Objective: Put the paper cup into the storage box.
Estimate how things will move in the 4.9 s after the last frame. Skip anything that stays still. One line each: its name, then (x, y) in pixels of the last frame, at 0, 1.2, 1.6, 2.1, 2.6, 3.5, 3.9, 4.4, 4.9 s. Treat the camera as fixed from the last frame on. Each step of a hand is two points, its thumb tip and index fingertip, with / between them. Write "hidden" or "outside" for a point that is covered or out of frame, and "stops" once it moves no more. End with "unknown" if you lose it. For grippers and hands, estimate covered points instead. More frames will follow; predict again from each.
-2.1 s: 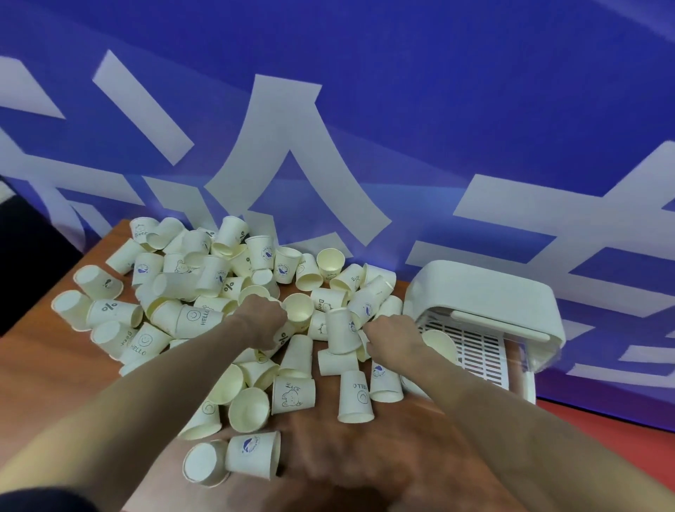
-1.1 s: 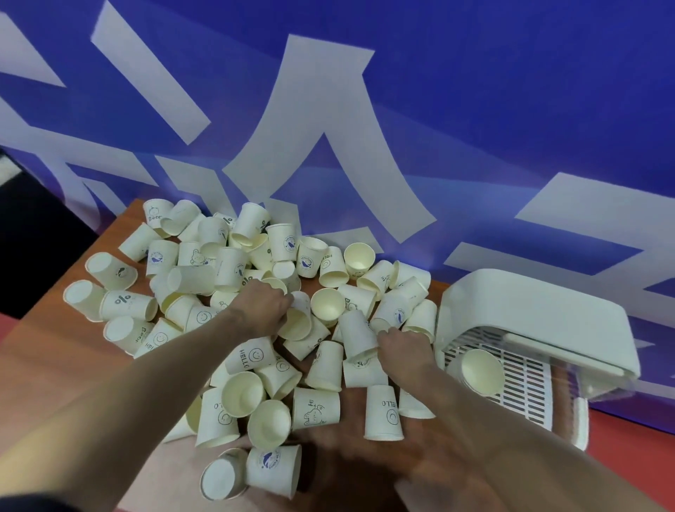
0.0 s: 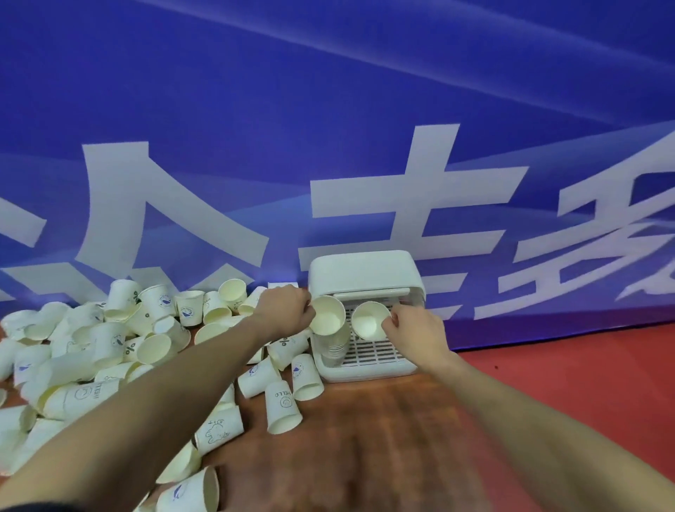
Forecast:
white paper cup: (327, 316) (330, 332) hidden hidden hidden hidden hidden hidden hidden
white paper cup: (370, 321) (337, 313) (331, 327) (332, 329) (333, 328) hidden hidden hidden hidden
stack of white paper cups: (332, 346) (332, 346) (332, 346) (332, 346) (332, 346) (349, 318) (339, 311) (336, 314) (331, 311)
left hand: (311, 303)/(302, 309) (291, 314)/(278, 326) (265, 335)/(252, 343) (260, 333)/(250, 340) (307, 332)/(319, 335) (338, 330)/(349, 322) (338, 325)/(344, 315) (333, 324)/(341, 320) (317, 343)/(321, 344)
right hand: (392, 317)/(399, 328) (358, 311)/(368, 322) (352, 326)/(358, 331) (347, 323)/(358, 330) (350, 305)/(352, 323) (358, 308)/(349, 314) (348, 304)/(338, 305) (342, 309)/(333, 308) (353, 326)/(351, 336)

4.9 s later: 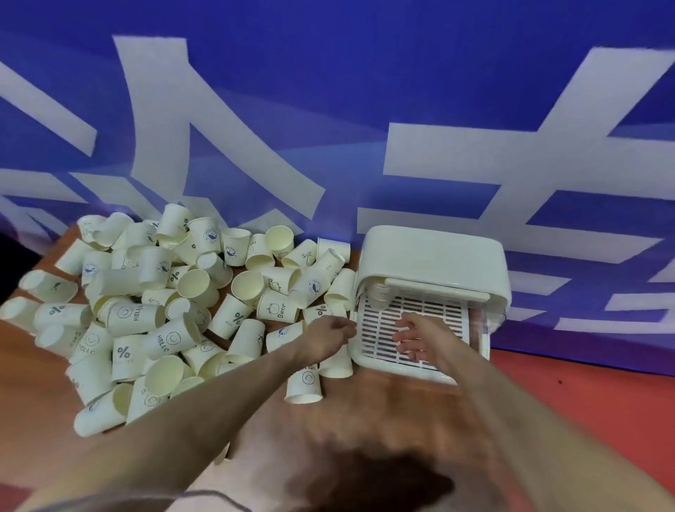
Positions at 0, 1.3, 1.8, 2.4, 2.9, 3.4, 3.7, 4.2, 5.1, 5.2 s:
HELLO smiley paper cup: (135, 318) (135, 318) (135, 318) (121, 306) (221, 288) (371, 316) (376, 315) (375, 323) hidden hidden
HELLO smiley paper cup: (172, 338) (172, 338) (172, 338) (166, 330) (280, 326) (435, 344) (442, 348) (417, 319) (374, 328) (372, 328)
left hand: (354, 331)/(359, 330) (89, 358)/(89, 350) (102, 321)/(102, 320) (90, 311)/(101, 316) (220, 305)/(221, 307) (372, 332)/(365, 333) (376, 329)/(371, 331) (373, 340)/(365, 328) (290, 334)/(284, 334) (287, 338)/(282, 338)
right hand: (402, 319)/(397, 329) (172, 352)/(183, 358) (173, 334)/(196, 331) (172, 333)/(177, 339) (292, 334)/(297, 344) (442, 357)/(441, 361) (448, 359)/(444, 362) (413, 336)/(410, 337) (391, 351)/(382, 346) (389, 351)/(381, 346)

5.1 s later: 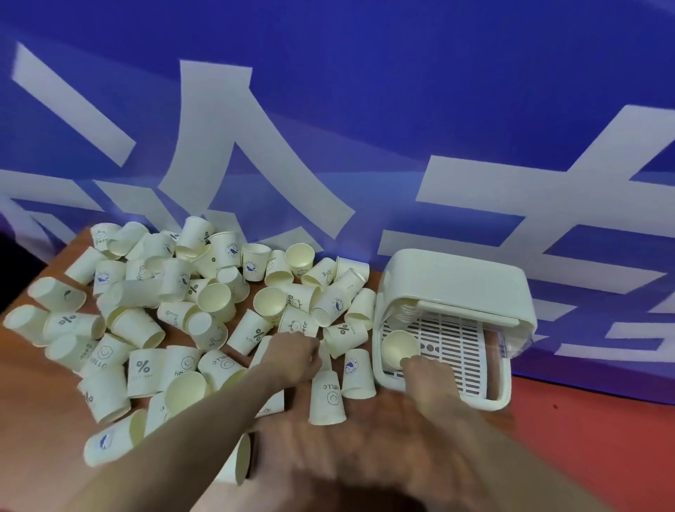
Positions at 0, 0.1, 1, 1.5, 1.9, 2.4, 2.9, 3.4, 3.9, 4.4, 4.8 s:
HELLO smiley paper cup: (326, 398) (326, 398) (326, 398) (325, 402) (352, 340) (409, 331) (405, 349) (406, 354) hidden hidden hidden
paper cup with blue logo: (358, 374) (358, 374) (358, 374) (354, 384) (393, 344) (460, 354) (475, 389) (443, 344) (410, 347) (401, 348) (395, 352)
left hand: (319, 354)/(311, 353) (316, 357)/(308, 358) (322, 420)/(304, 413) (315, 383)/(299, 382) (337, 327)/(321, 335) (393, 320)/(379, 333) (395, 336)/(378, 338) (376, 319)/(359, 328) (336, 329)/(319, 337) (318, 338)/(301, 345) (303, 325)/(286, 334)
right hand: (418, 373)/(407, 368) (416, 373)/(405, 368) (371, 389)/(367, 378) (376, 369)/(373, 363) (413, 340)/(418, 339) (487, 359)/(491, 372) (500, 396)/(501, 406) (470, 353)/(474, 370) (431, 350)/(436, 363) (418, 347)/(424, 367) (393, 327)/(405, 340)

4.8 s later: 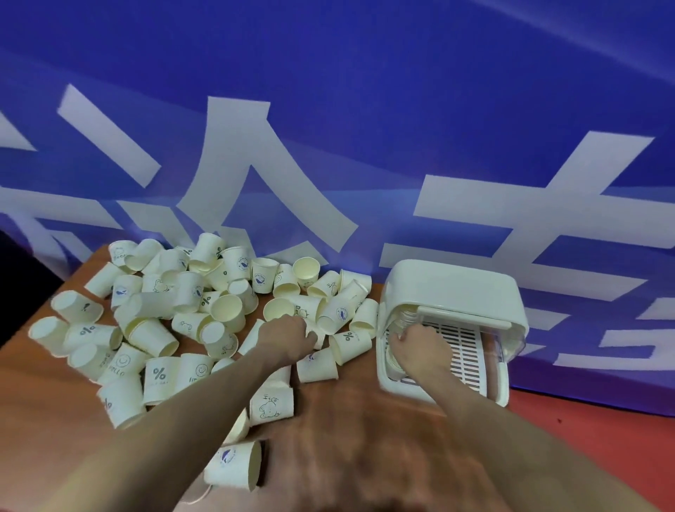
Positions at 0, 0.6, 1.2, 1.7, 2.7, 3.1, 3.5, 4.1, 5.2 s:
white paper cup: (200, 395) (200, 395) (200, 395) (201, 397) (273, 329) (387, 339) (417, 342) (406, 355) hidden
white paper cup: (237, 426) (237, 426) (237, 426) (229, 420) (311, 335) (433, 353) (476, 373) (462, 381) (412, 347)
left hand: (311, 330)/(296, 339) (223, 345)/(204, 362) (180, 387)/(164, 400) (182, 396)/(167, 413) (255, 320)/(240, 333) (371, 326)/(357, 333) (405, 331)/(392, 335) (395, 342)/(382, 343) (339, 327)/(326, 333)
right hand: (396, 330)/(407, 343) (313, 337)/(326, 348) (247, 378)/(264, 389) (240, 411)/(255, 422) (329, 334)/(340, 350) (458, 362)/(468, 386) (500, 385)/(505, 403) (482, 389)/(489, 411) (433, 354)/(437, 370)

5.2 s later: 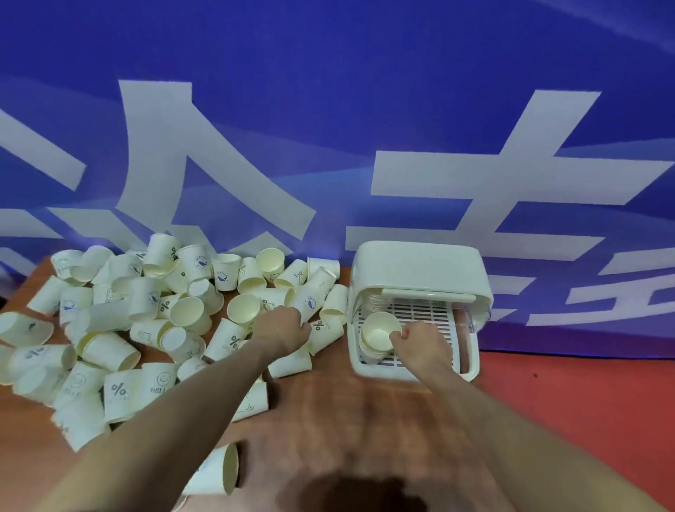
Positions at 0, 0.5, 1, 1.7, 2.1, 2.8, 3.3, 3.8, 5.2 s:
white paper cup: (143, 298) (143, 298) (143, 298) (143, 298) (143, 298) (143, 298) (149, 303) (140, 315) (345, 319)
white paper cup: (189, 314) (189, 314) (189, 314) (189, 314) (189, 314) (189, 314) (188, 312) (190, 313) (394, 334)
left hand: (305, 320)/(292, 327) (297, 334)/(285, 341) (271, 301)/(258, 315) (118, 350)/(100, 371) (83, 348)/(66, 366) (110, 295)/(96, 309) (130, 260)/(120, 275) (133, 277)/(123, 282) (324, 317)/(308, 325)
right hand: (401, 336)/(405, 352) (390, 337)/(399, 354) (360, 300)/(372, 319) (218, 325)/(235, 339) (169, 325)/(183, 339) (182, 297)/(189, 306) (196, 301)/(206, 309) (199, 305)/(206, 310) (414, 346)/(423, 361)

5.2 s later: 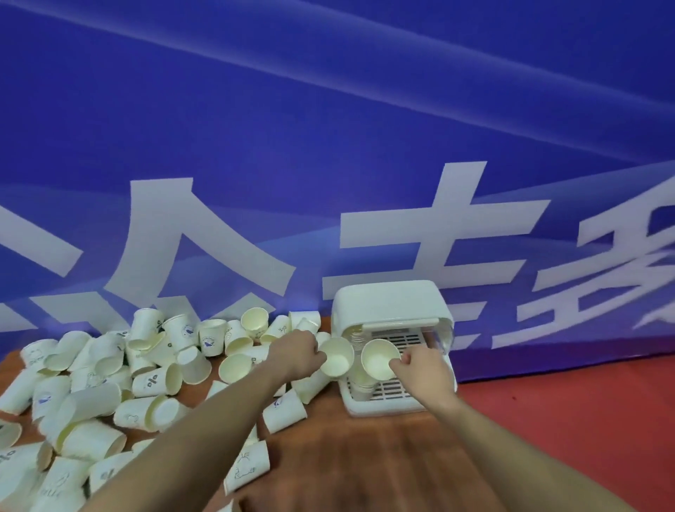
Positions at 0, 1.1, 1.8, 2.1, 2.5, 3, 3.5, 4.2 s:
white paper cup: (335, 357) (367, 369) hidden hidden hidden hidden hidden hidden
white paper cup: (380, 359) (406, 352) (363, 354) (363, 364) stops
paper cup with blue logo: (284, 412) (284, 412) (284, 412) (284, 412) (284, 412) (284, 412) (284, 412) outside
left hand: (318, 355)/(305, 364) (357, 348)/(345, 355) (311, 363)/(300, 349) (311, 367)/(300, 354) (300, 364)/(291, 349) (287, 424)/(273, 380) outside/(235, 511) outside
right hand: (398, 365)/(408, 377) (424, 358)/(436, 370) (380, 355)/(391, 361) (379, 362)/(389, 370) (371, 357)/(384, 364) (307, 441)/(303, 402) outside/(274, 493) (325, 506)/(311, 500)

